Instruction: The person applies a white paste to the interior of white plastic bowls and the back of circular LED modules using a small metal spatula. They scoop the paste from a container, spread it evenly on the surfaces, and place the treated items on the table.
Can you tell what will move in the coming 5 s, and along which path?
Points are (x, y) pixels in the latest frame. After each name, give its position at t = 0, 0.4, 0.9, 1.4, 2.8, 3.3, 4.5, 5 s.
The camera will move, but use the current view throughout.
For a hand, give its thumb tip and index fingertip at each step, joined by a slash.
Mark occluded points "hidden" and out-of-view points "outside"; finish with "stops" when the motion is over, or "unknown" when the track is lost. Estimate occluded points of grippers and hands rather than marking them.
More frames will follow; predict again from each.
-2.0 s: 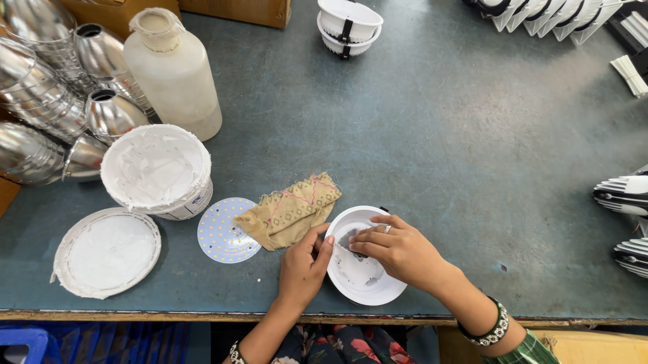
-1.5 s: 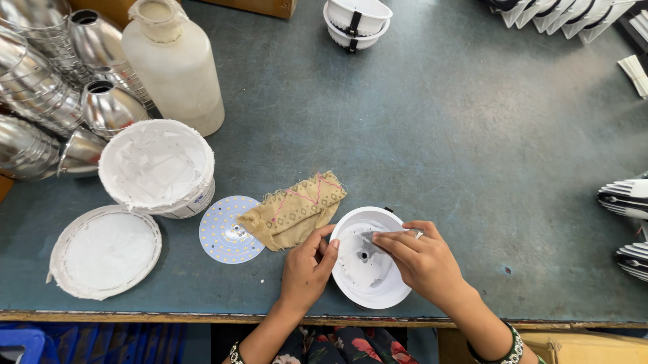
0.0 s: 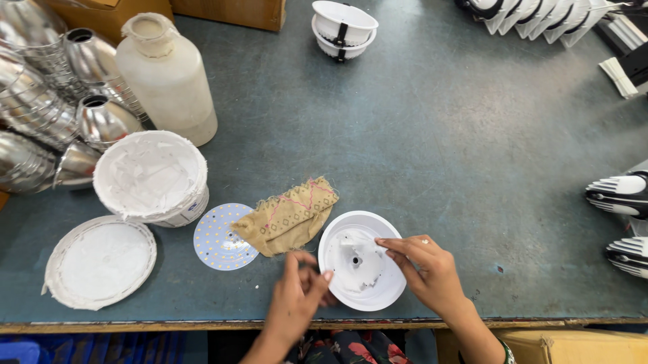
small metal spatula: (360, 245) (346, 243) (366, 261) (359, 292) (346, 244) (351, 267) (363, 262) (376, 200)
left hand: (329, 271)/(316, 260) (325, 257)/(319, 230) (327, 260)/(319, 232) (325, 259)/(320, 233) (324, 259)/(317, 232) (325, 259)/(318, 232) (325, 258)/(318, 231) (272, 272)/(260, 245)
right hand: (390, 254)/(380, 238) (367, 250)/(356, 237) (383, 273)/(374, 260) (383, 305)/(367, 288) (369, 258)/(353, 246) (378, 285)/(359, 278) (393, 269)/(369, 265) (408, 210)/(402, 195)

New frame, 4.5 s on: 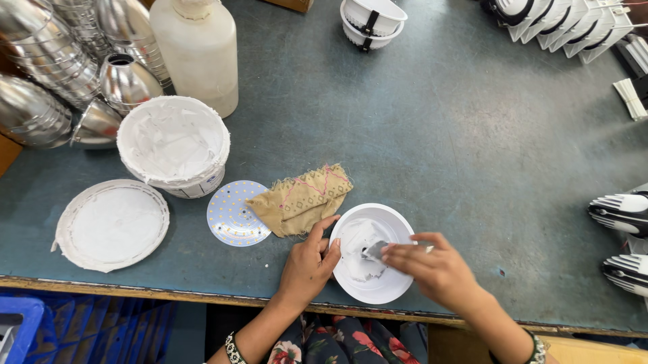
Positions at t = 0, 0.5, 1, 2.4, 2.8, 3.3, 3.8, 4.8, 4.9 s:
small metal spatula: (378, 251) (404, 190) (191, 135) (173, 148) (155, 123) (167, 171) (157, 189) (249, 161) (267, 168)
round LED module plate: (241, 213) (241, 213) (238, 269) (228, 287) (168, 296) (98, 328) (104, 318) (146, 311) (152, 312)
white plastic bowl housing: (373, 253) (374, 273) stops
left hand: (340, 242)/(335, 216) (289, 249)/(280, 222) (247, 327)/(226, 291) (230, 314)/(209, 254) (126, 264)/(171, 254) outside/(44, 279) outside/(54, 271) outside/(87, 261) outside/(95, 257)
right hand: (406, 261)/(384, 254) (436, 203)/(431, 187) (206, 128)/(194, 119) (180, 152)/(173, 154) (157, 110)/(148, 112) (211, 162)/(170, 168) (192, 183)/(165, 182) (271, 141)/(260, 139) (293, 158)/(274, 152)

